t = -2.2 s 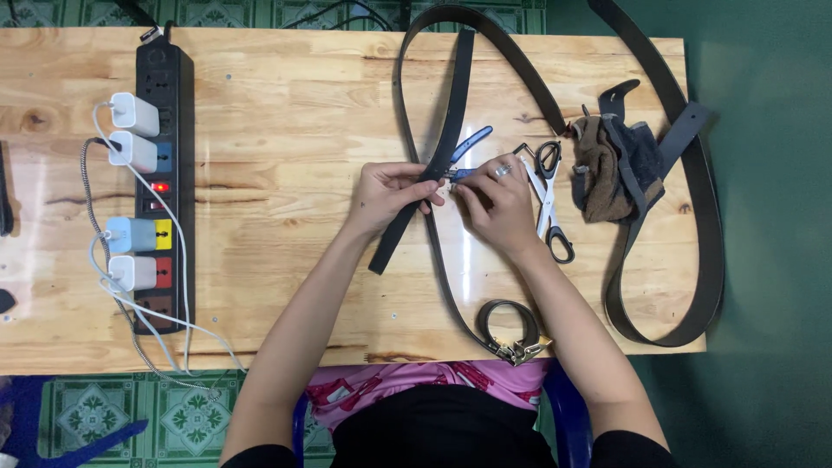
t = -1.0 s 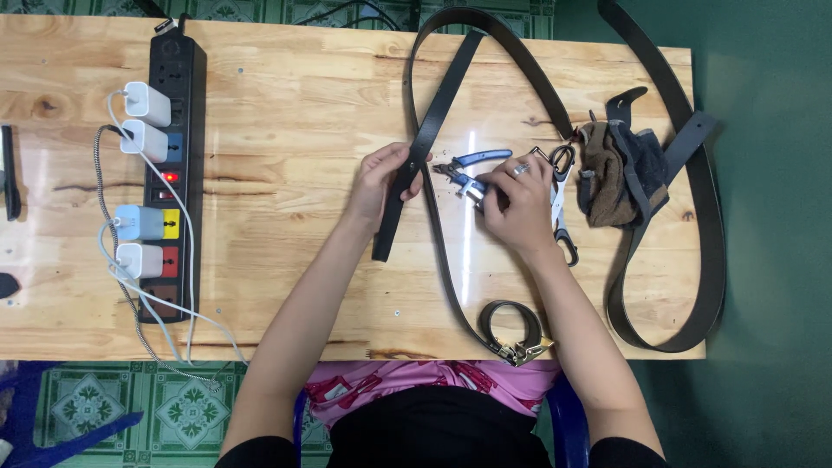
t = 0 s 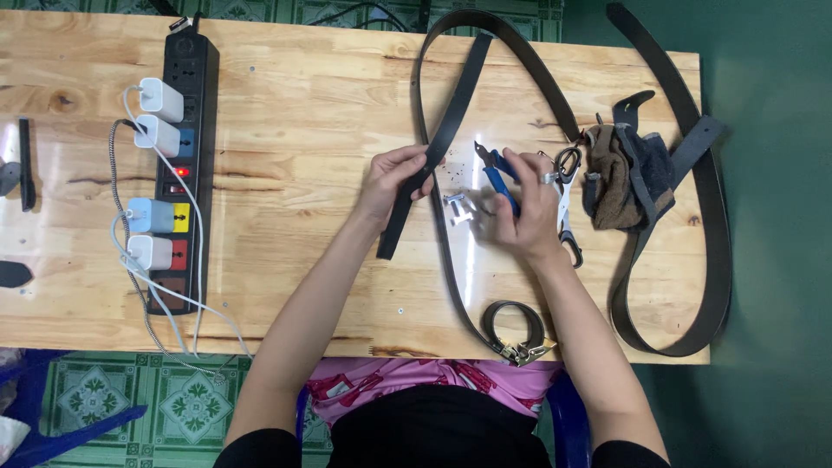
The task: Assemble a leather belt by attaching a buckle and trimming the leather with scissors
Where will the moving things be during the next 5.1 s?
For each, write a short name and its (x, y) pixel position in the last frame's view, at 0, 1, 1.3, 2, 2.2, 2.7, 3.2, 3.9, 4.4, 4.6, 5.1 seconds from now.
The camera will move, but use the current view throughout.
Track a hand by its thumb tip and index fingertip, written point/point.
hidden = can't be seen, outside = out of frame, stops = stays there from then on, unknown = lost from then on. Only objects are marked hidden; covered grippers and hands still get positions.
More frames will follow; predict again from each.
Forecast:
short black leather strap: (438, 144) (459, 141) (459, 140) (461, 141) (457, 141) (466, 143) (475, 142) (472, 146) (480, 150) (474, 148) (482, 149)
blue-handled cutting pliers: (497, 173) (477, 182) (475, 187) (476, 185) (473, 181) (482, 188) (489, 189) (494, 188) (498, 194) (502, 185) (502, 199)
left hand: (425, 158)/(437, 146) (441, 162)/(447, 143) (441, 165)/(449, 151) (443, 170)/(452, 156) (439, 170)/(449, 154) (443, 172)/(458, 156) (449, 175)/(466, 158) (452, 176)/(465, 161) (455, 182)/(469, 169) stops
right hand: (500, 197)/(506, 149) (470, 202)/(471, 172) (467, 202)/(472, 169) (470, 201)/(470, 169) (465, 200)/(466, 169) (484, 194)/(474, 175) (486, 194)/(476, 177) (478, 200)/(473, 181) (490, 194)/(482, 181) (479, 200)/(475, 187) (508, 181)/(486, 183)

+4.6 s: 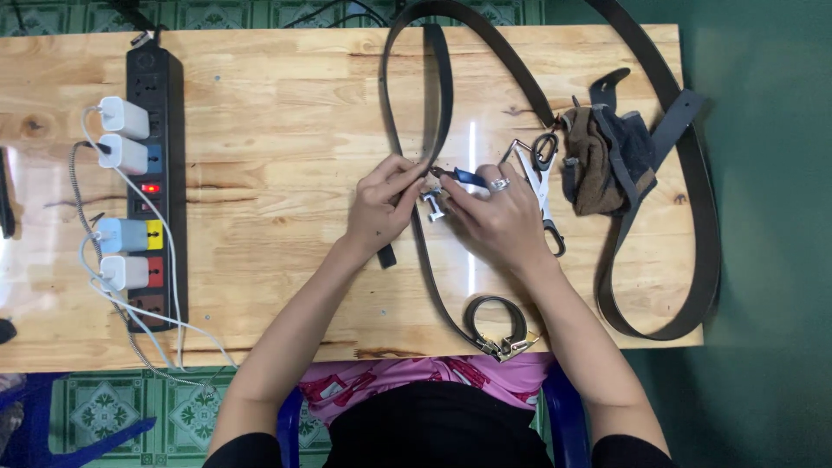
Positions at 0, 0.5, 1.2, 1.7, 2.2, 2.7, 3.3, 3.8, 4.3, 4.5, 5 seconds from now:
short black leather strap: (438, 143) (447, 143) (421, 144) (404, 147) (387, 140) (428, 152) stops
left hand: (423, 177)/(432, 160) (425, 180)/(434, 161) (410, 168)/(413, 150) (401, 163)/(397, 139) (382, 151)/(381, 150) (415, 174)/(422, 159) stops
right hand: (447, 196)/(443, 183) (478, 174)/(456, 177) (473, 184)/(471, 155) (458, 187)/(464, 149) (459, 187)/(466, 150) (461, 194)/(471, 144) (445, 205)/(458, 163) (453, 201)/(458, 166) (456, 203)/(461, 167) (458, 200)/(469, 157) (443, 202)/(454, 162)

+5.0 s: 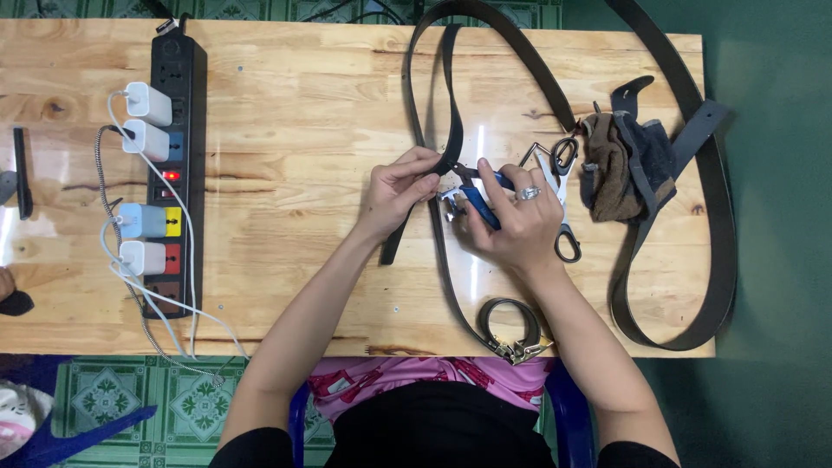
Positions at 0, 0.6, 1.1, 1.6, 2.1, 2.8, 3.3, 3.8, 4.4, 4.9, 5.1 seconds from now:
blue-handled cutting pliers: (476, 186) (475, 185) (477, 184) (474, 187) (485, 183) (480, 180) (483, 181) (480, 181) (482, 184) (493, 178) (490, 179)
right hand: (465, 200)/(478, 161) (467, 203)/(481, 162) (467, 200)/(481, 159) (462, 200)/(476, 162) (478, 199)/(486, 159) (470, 194)/(488, 157) (471, 192)/(488, 155) (472, 190)/(484, 156) (476, 185)/(483, 161) (483, 187)/(489, 151) (482, 190)/(486, 154)

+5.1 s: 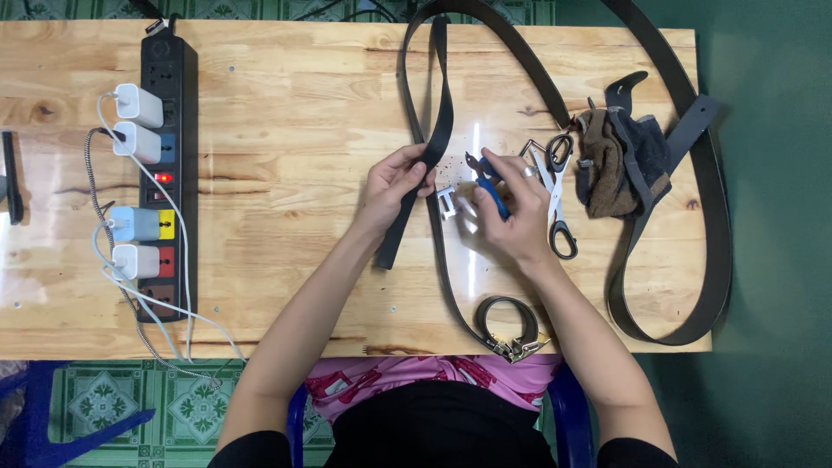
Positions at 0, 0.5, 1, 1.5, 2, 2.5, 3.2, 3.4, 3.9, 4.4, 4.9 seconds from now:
short black leather strap: (437, 144) (452, 149) (451, 147) (422, 135) (447, 150) (450, 153) stops
blue-handled cutting pliers: (486, 178) (480, 191) (490, 182) (490, 179) (487, 187) (476, 191) (474, 191) (477, 189) (479, 190) (479, 184) (478, 183)
left hand: (424, 166)/(434, 148) (437, 182)/(437, 151) (434, 181)/(435, 150) (415, 160)/(407, 136) (435, 167)/(442, 158) (436, 173)/(445, 162) (438, 178)/(448, 163) (433, 170)/(445, 156) (436, 176)/(447, 162) (441, 183)/(448, 165) (440, 181)/(447, 163)
right hand: (478, 189)/(481, 153) (466, 194)/(462, 163) (481, 183)/(477, 156) (477, 183)/(485, 152) (478, 184)/(485, 158) (454, 191)/(466, 168) (462, 193)/(466, 161) (471, 189)/(471, 153) (466, 194)/(469, 170) (466, 187)/(470, 167) (462, 187)/(468, 167)

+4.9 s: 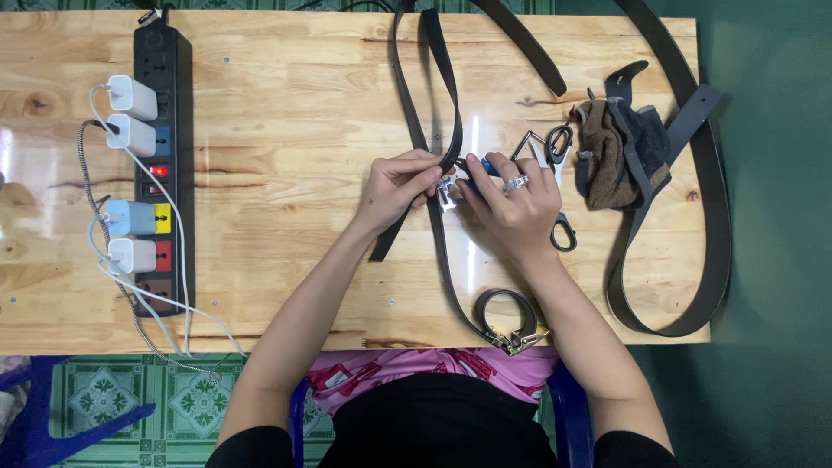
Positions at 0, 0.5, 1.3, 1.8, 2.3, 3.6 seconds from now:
short black leather strap: (454, 147) (451, 145) (449, 149) (434, 142) (434, 141) (430, 135)
blue-handled cutting pliers: (477, 173) (474, 176) (476, 186) (537, 174) (605, 169) (625, 170)
black-and-white scissors: (558, 186) (558, 186) (558, 186) (558, 186) (558, 186) (500, 213)
left hand: (439, 173)/(446, 154) (443, 172)/(446, 153) (438, 172)/(444, 157) (421, 156)/(433, 149) (421, 156)/(432, 149) (424, 149)/(424, 154)
right hand: (461, 178)/(467, 158) (457, 179)/(464, 162) (462, 182)/(464, 163) (515, 168)/(528, 147) (587, 170)/(614, 159) (517, 218)/(520, 210)

